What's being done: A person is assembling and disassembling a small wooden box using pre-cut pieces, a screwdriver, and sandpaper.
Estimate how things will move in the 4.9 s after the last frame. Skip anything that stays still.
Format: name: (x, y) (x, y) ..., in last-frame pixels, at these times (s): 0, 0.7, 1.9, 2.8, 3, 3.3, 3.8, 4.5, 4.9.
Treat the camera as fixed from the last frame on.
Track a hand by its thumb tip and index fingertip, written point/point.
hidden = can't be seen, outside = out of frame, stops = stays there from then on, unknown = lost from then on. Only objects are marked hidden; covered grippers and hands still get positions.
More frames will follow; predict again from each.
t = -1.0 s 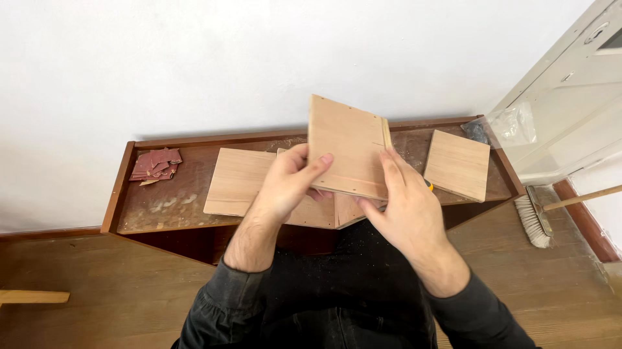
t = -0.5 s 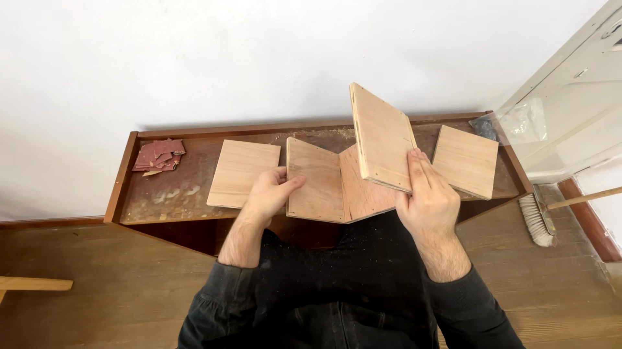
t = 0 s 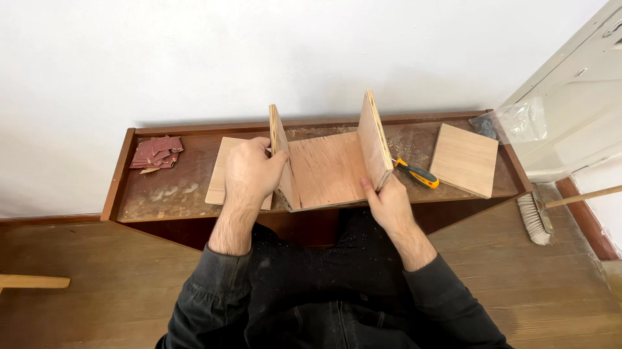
rectangular pale plywood panel: (222, 174) (222, 174) (238, 170) (164, 155) (201, 160) (304, 205) (350, 227) (318, 180) (283, 144)
left hand: (281, 159)/(278, 157) (285, 153)/(276, 144) (232, 169)/(218, 169) (155, 166)/(168, 162) (172, 170)/(168, 163) (293, 217)/(287, 208) (331, 258)/(292, 200) (287, 215)/(276, 201) (235, 181)/(231, 170)
right hand: (365, 183)/(376, 179) (357, 179)/(372, 177) (396, 199)/(400, 185) (392, 206)/(392, 195) (385, 208)/(387, 195) (356, 219)/(352, 194) (354, 219)/(355, 207) (369, 218)/(363, 209) (381, 190)/(394, 180)

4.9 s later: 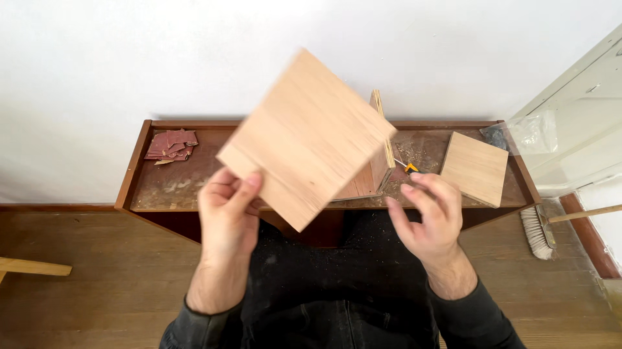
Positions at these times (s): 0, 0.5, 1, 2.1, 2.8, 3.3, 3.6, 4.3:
rectangular pale plywood panel: (305, 139) (353, 193) (356, 198) (198, 163) (202, 165) (207, 163) stops
square tan plywood panel: (475, 169) (475, 169) (475, 169) (475, 169) (478, 155) (540, 104) (511, 120) (349, 120)
left hand: (251, 174)/(247, 163) (304, 192)/(301, 201) (313, 207)/(308, 197) (183, 179)/(178, 187) (188, 187)/(164, 191) (191, 189)/(169, 190) (203, 173)/(191, 173) (341, 156)/(349, 160)
right hand: (393, 192)/(407, 182) (394, 201)/(386, 199) (383, 203)/(389, 198) (469, 173)/(517, 171) (484, 161)/(499, 157) (543, 134)/(541, 119) (514, 139)/(498, 122) (412, 103)/(403, 81)

